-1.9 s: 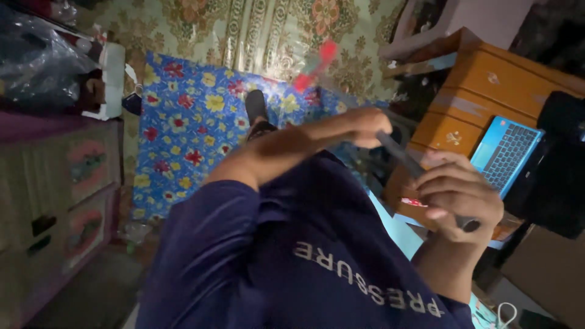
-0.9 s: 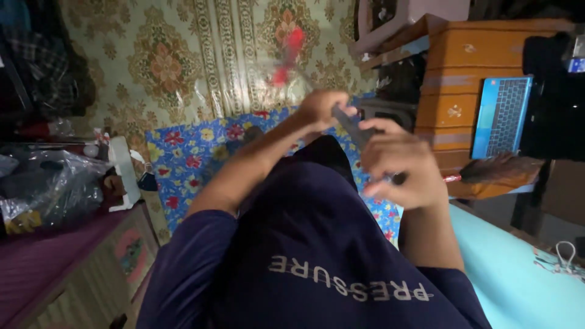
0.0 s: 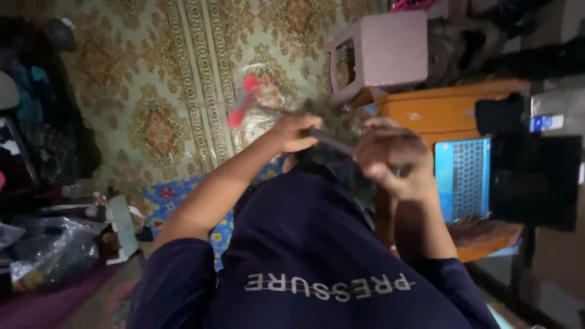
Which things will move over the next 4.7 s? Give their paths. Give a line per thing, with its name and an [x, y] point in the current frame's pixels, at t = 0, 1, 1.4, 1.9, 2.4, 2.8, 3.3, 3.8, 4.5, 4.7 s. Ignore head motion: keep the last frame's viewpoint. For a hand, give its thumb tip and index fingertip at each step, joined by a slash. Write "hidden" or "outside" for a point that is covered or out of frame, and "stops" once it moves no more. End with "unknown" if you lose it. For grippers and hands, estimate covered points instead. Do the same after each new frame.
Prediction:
mop with red head and grey handle: [282, 117] [326, 55] [227, 32] outside outside outside outside outside outside outside
left hand: [316, 140]/[312, 133] [376, 84]/[368, 87] [273, 57]/[269, 56] [269, 18]/[264, 24] outside outside outside outside outside outside
right hand: [361, 169]/[367, 170] [394, 108]/[406, 103] [293, 11]/[296, 17] outside outside outside outside outside outside outside

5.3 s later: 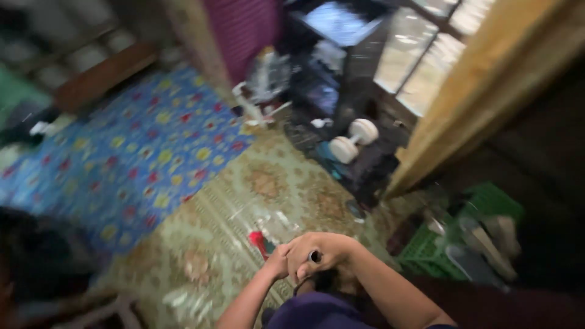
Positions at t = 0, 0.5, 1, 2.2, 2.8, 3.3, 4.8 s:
mop with red head and grey handle: [282, 253] outside outside [277, 249] [318, 215] [257, 259] [218, 193]
left hand: [305, 258]/[307, 241] [227, 326]/[223, 325] [269, 292]/[265, 288] [286, 252]/[283, 253] [343, 229]/[332, 230] [291, 256]/[285, 259] [268, 199]/[258, 202]
right hand: [301, 279]/[301, 281] outside outside [294, 276]/[299, 267] [345, 262]/[359, 244] [328, 233]/[328, 235] [202, 221]/[202, 218]

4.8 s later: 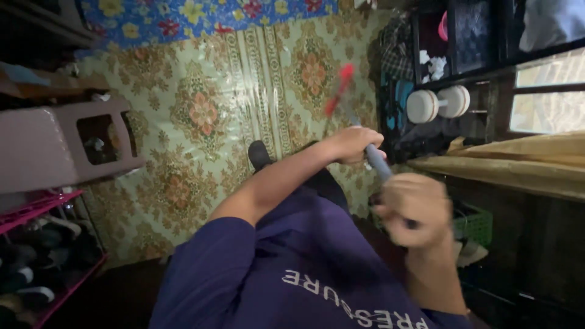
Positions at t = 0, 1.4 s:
mop with red head and grey handle: [360, 133] [315, 71]
left hand: [383, 158]/[367, 149] [313, 95]/[318, 90]
right hand: [383, 204]/[391, 206] [403, 78]/[406, 84]

